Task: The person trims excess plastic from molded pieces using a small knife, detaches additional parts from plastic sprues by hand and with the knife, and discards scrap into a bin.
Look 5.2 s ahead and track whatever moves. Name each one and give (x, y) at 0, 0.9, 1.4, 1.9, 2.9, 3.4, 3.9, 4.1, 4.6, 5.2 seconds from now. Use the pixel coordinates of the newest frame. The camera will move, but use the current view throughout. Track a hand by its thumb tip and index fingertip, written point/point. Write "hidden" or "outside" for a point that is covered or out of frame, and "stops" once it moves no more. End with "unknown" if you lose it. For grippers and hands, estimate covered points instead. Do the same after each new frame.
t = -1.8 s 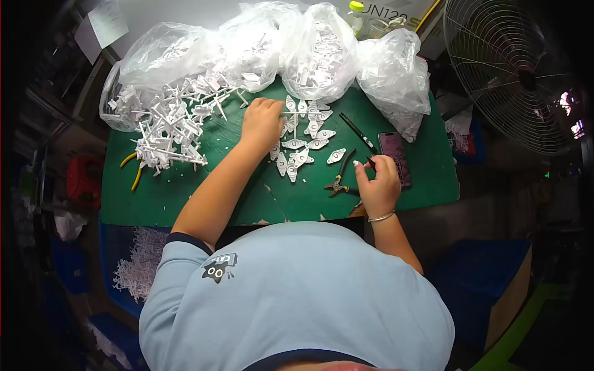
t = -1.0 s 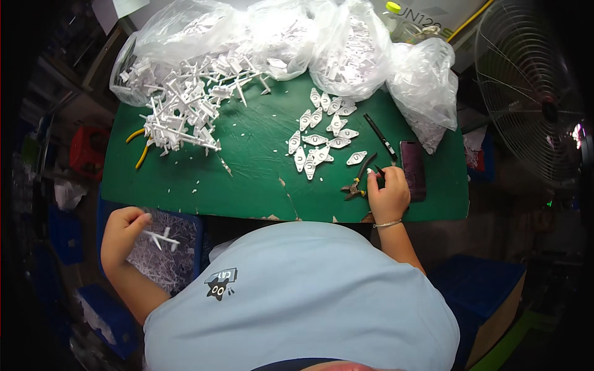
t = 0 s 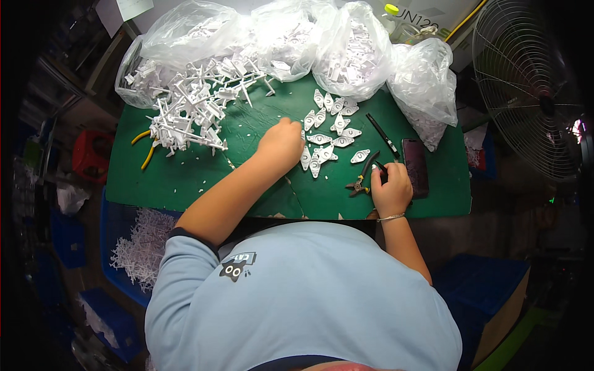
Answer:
small black knife: (381, 167) (315, 105) (323, 127) (326, 131) (328, 129) (329, 128) (346, 120) (339, 122) (333, 112) (329, 127)
white diamond-shaped plastic piece: (303, 135) (303, 117) (310, 127) (311, 132) (287, 123) (284, 121) hidden hidden hidden hidden
white diamond-shaped plastic piece: (319, 139) (319, 139) (319, 139) (319, 139) (319, 139) (323, 139) (316, 121) (309, 126) (299, 118) (304, 121)
left hand: (300, 141)/(294, 135) (295, 115)/(301, 117) (304, 120)/(310, 122) (305, 128)/(310, 130) (291, 110)/(296, 101) (297, 118)/(298, 119) (322, 135)/(319, 131) (318, 131)/(315, 133) (304, 118)/(302, 121) (306, 120)/(303, 126)
right hand: (377, 169)/(386, 170) (304, 120)/(320, 112) (310, 133)/(327, 133) (311, 136)/(328, 137) (336, 111)/(340, 120) (329, 144)/(333, 131) (322, 130)/(331, 119) (317, 134)/(325, 122) (327, 119)/(330, 116) (315, 132)/(329, 136)

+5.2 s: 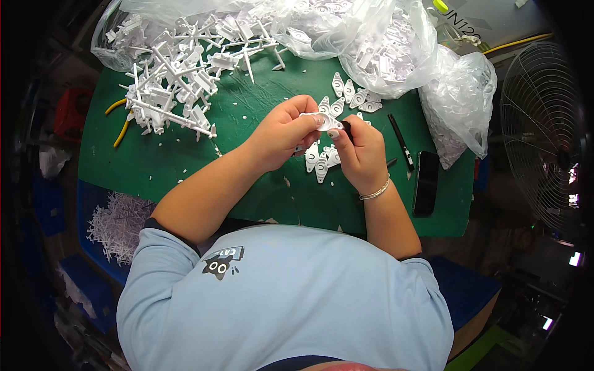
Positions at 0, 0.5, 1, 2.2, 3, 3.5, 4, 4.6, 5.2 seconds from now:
small black knife: (347, 128) (344, 128) (343, 129) (377, 119) (367, 114) (347, 128) (342, 132) (345, 132) (353, 129)
white diamond-shaped plastic piece: (322, 121) (321, 121) (322, 120) (286, 96) hidden hidden hidden hidden hidden
white diamond-shaped plastic piece: (324, 106) (324, 106) (324, 106) (324, 106) (333, 103) (326, 128) (326, 131) (328, 131) (332, 124)
left hand: (322, 115)/(315, 122) (323, 116)/(316, 121) (322, 116)/(317, 121) (291, 92)/(288, 87) (325, 110)/(318, 96) (328, 127)/(331, 133) (326, 131)/(326, 135) (328, 129)/(328, 133) (331, 121)/(335, 125)
right hand: (328, 131)/(344, 137) (328, 132)/(340, 141) (330, 132)/(339, 143) (352, 113)/(367, 131) (349, 112)/(363, 125) (329, 132)/(344, 132) (327, 138)/(342, 143) (331, 137)/(345, 145) (334, 133)/(349, 140)

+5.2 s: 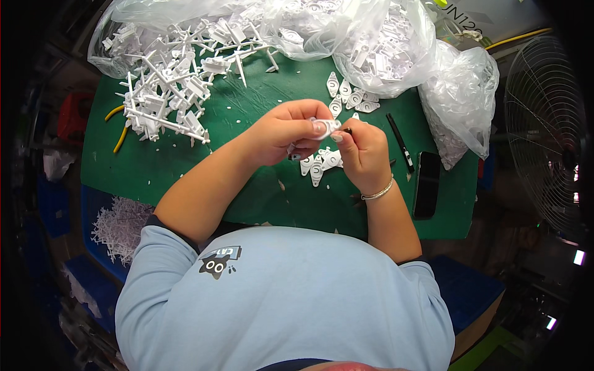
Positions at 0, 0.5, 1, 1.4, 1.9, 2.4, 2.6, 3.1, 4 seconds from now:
small black knife: (347, 132) (366, 119) (366, 118) (353, 134) (332, 149) (333, 157) (331, 161) (338, 165) (339, 122)
white diamond-shaped plastic piece: (323, 128) (300, 118) hidden hidden hidden hidden hidden hidden hidden
white diamond-shaped plastic piece: (306, 164) (306, 164) (310, 162) (312, 148) (307, 163) (305, 168) (303, 169) (309, 170) hidden
left hand: (323, 124)/(327, 128) (315, 131)/(312, 126) (303, 162)/(308, 154) (313, 141)/(300, 137) (312, 161)/(296, 153) (316, 167)/(295, 161) (315, 167)/(295, 165) (319, 165)/(301, 168) outside/(288, 8)
right hand: (327, 136)/(344, 142) (340, 116)/(363, 133) (340, 115)/(363, 132) (326, 145)/(347, 136) (316, 164)/(329, 154) (317, 170)/(328, 161) (316, 176)/(324, 165) (320, 178)/(329, 171) (321, 127)/(344, 135)

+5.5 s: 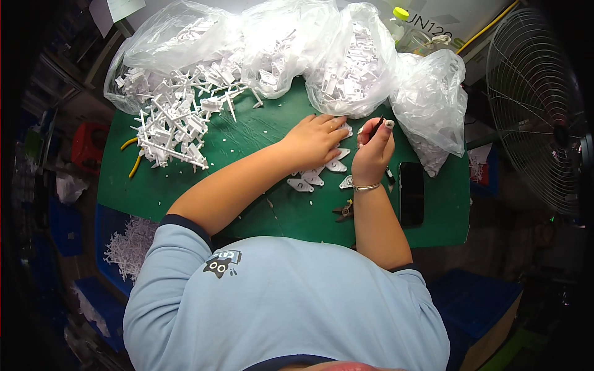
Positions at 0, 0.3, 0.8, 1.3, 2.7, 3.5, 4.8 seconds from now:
small black knife: (376, 127) (374, 126) (369, 122) (325, 131) (334, 138) (334, 136) (318, 149)
white diamond-shaped plastic piece: hidden (334, 141) (349, 133) (286, 125) (275, 120) hidden hidden
left hand: (337, 153)/(346, 132) (320, 140)/(328, 128) (332, 150)/(335, 144) (286, 120)/(288, 107) (270, 112)/(272, 107) (306, 141)/(303, 134) (300, 144)/(297, 143)
right hand: (393, 121)/(366, 133) (389, 120)/(363, 133) (378, 119)/(357, 132) (309, 140)/(323, 137) (316, 137)/(330, 148) (316, 135)/(332, 142) (303, 154)/(318, 156)

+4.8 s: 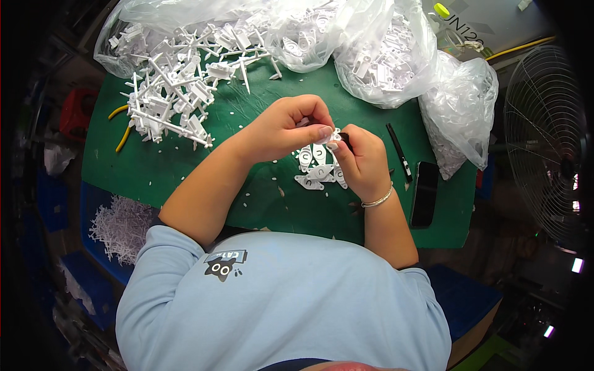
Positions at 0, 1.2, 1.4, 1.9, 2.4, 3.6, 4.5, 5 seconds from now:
small black knife: (344, 139) (376, 126) (374, 126) (362, 132) (348, 137) (351, 139) (366, 124) (362, 130)
white diamond-shaped plastic piece: (319, 153) (319, 153) (319, 153) (319, 153) (319, 153) (319, 153) (320, 157) (321, 127)
left hand: (328, 132)/(325, 130) (328, 135)/(325, 121) (328, 136)/(323, 124) (327, 131)/(326, 123) (326, 133)/(328, 127) (319, 118)/(322, 118) (312, 161)/(321, 150) (318, 136)/(314, 126)
right hand: (328, 143)/(342, 146) (359, 122)/(365, 139) (357, 122)/(363, 139) (341, 135)/(353, 138) (330, 142)/(346, 142) (333, 137)/(351, 148) (344, 122)/(362, 137) (339, 131)/(352, 134)

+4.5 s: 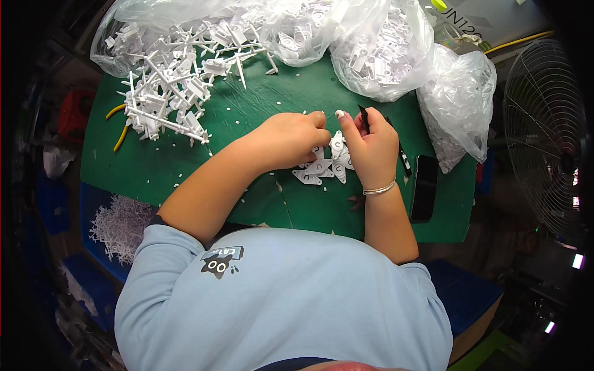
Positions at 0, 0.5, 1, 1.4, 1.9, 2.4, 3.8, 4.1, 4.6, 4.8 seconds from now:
small black knife: (364, 118) (359, 124) (346, 128) (343, 131) (342, 128) (355, 120) (368, 118) (354, 119) (346, 126) (345, 127)
white diamond-shaped plastic piece: (317, 151) (318, 121) (322, 128) (323, 130) (321, 123) (291, 20) hidden hidden hidden hidden
white diamond-shaped plastic piece: (303, 154) (303, 154) (303, 154) (303, 154) (303, 154) (303, 154) (327, 98) (326, 110) (321, 121) (321, 122)
left hand: (309, 155)/(319, 144) (315, 130)/(311, 120) (318, 138)/(314, 128) (316, 138)/(315, 130) (317, 135)/(311, 125) (302, 29)/(303, 23) (313, 112)/(318, 103) (307, 118)/(317, 107) (317, 124)/(310, 120) (318, 125)/(310, 120)
right hand: (341, 116)/(360, 131) (336, 125)/(349, 128) (329, 131)/(346, 138) (329, 134)/(346, 144) (328, 131)/(346, 143) (334, 117)/(358, 135) (346, 110)/(361, 130) (331, 122)/(349, 129) (326, 130)/(345, 135) (327, 129)/(345, 137)

